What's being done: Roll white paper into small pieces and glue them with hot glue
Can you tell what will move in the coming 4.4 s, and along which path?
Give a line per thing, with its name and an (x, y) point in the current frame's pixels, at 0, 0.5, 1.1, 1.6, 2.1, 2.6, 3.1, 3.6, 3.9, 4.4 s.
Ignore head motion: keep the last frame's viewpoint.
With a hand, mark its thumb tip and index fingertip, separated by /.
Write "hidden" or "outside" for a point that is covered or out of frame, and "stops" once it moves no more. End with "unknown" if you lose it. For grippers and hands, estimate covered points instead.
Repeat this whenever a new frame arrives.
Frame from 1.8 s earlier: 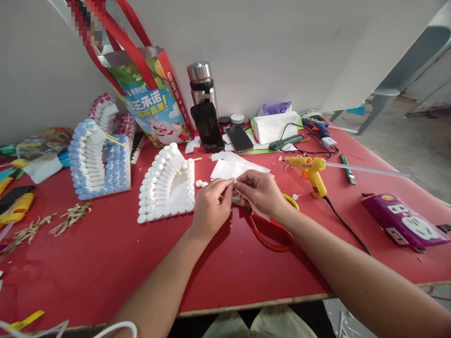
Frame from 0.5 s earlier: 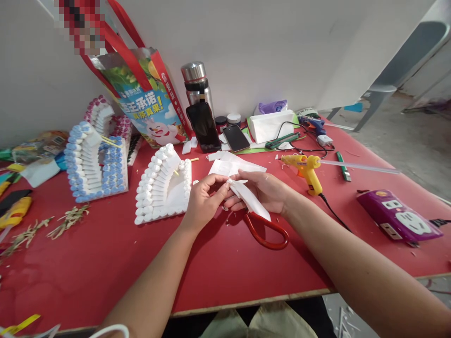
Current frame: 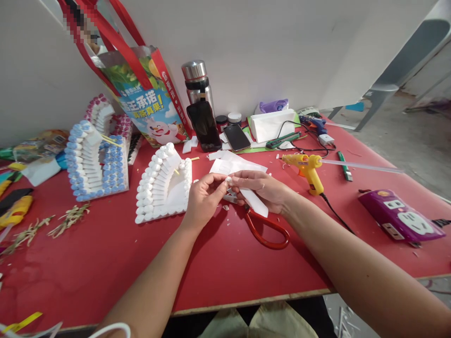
small white paper strip: (250, 197) (243, 204) (245, 204) (245, 205) (248, 206) (250, 203) (245, 195) stops

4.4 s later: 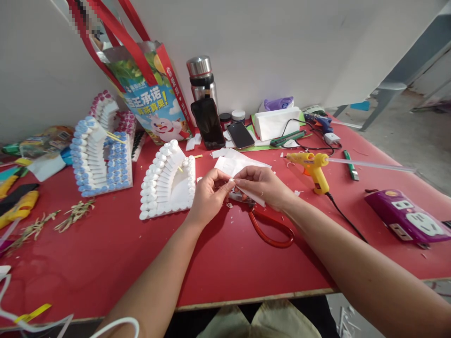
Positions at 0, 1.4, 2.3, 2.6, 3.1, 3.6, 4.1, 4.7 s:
small white paper strip: (249, 193) (240, 185) stops
right hand: (234, 181)/(237, 183) (233, 190)/(237, 193) stops

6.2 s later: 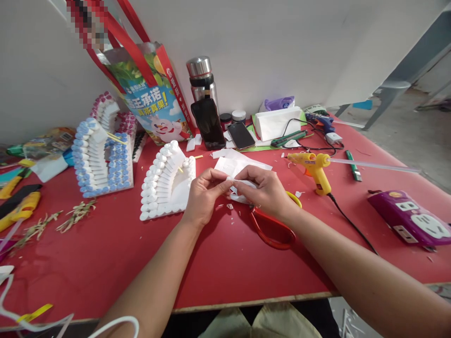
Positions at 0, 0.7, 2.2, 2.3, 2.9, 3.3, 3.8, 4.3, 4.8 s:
small white paper strip: (242, 183) (244, 182) (240, 180) (240, 180) (233, 179) stops
left hand: (233, 182)/(226, 182) (234, 182)/(238, 178) (237, 181)/(233, 182) (237, 182)/(233, 182) (236, 181)/(233, 182) (237, 181)/(233, 183) stops
right hand: (236, 185)/(239, 188) (237, 183)/(242, 187) (236, 182)/(240, 186) (238, 183)/(240, 186) (234, 179)/(238, 190) (236, 180)/(240, 192) (237, 182)/(243, 194) stops

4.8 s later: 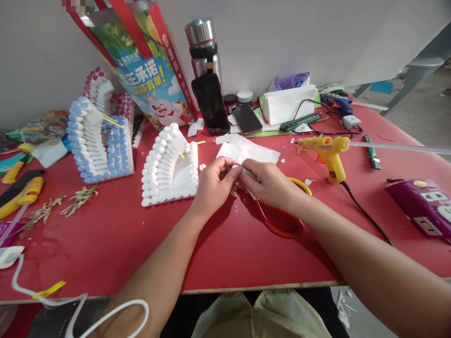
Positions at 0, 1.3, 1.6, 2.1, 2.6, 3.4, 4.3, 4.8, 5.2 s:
small white paper strip: (238, 167) (242, 166) (243, 164) (242, 168) (244, 166) (249, 170) stops
left hand: (244, 169)/(241, 171) (243, 169)/(235, 170) (241, 168)/(235, 166) (242, 171)/(233, 171) (240, 167)/(246, 163) (240, 169)/(240, 168) stops
right hand: (243, 175)/(249, 182) (241, 170)/(240, 176) (241, 167)/(241, 176) (242, 171)/(238, 178) (244, 167)/(244, 175) (245, 153)/(243, 171) (240, 168)/(237, 173) (242, 159)/(247, 176) (240, 161)/(248, 179)

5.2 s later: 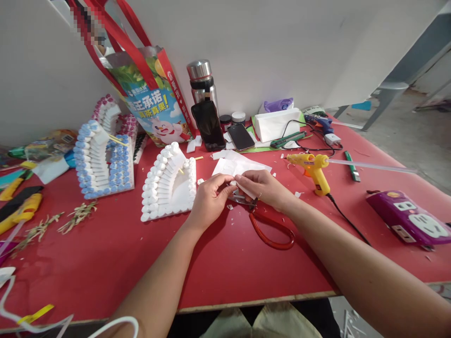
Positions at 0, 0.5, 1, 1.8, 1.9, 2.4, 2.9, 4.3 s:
small white paper strip: (243, 188) (237, 187) (236, 191) (235, 191) (235, 191) (234, 188) (234, 187) (235, 183)
left hand: (235, 185)/(237, 184) (236, 189)/(239, 188) (236, 195)/(239, 194) (236, 194)/(239, 195) (235, 194)/(239, 194) (233, 190)/(238, 189) (233, 190)/(238, 190) (233, 184)/(235, 184)
right hand: (235, 177)/(243, 193) (235, 180)/(244, 194) (239, 189)/(244, 199) (240, 189)/(244, 198) (240, 188)/(244, 197) (236, 184)/(244, 197) (236, 183)/(244, 196) (238, 186)/(235, 186)

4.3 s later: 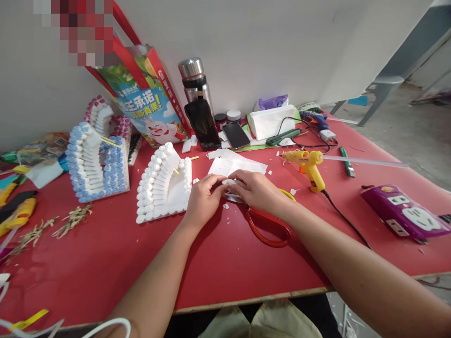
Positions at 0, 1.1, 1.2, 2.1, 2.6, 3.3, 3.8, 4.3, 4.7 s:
right hand: (232, 185)/(230, 185) (228, 187)/(230, 189) (228, 187)/(230, 189) (230, 191)/(236, 194) (230, 192)/(236, 194) (230, 183)/(232, 185) (234, 183)/(234, 184) (229, 178)/(234, 183) (234, 182)/(236, 185)

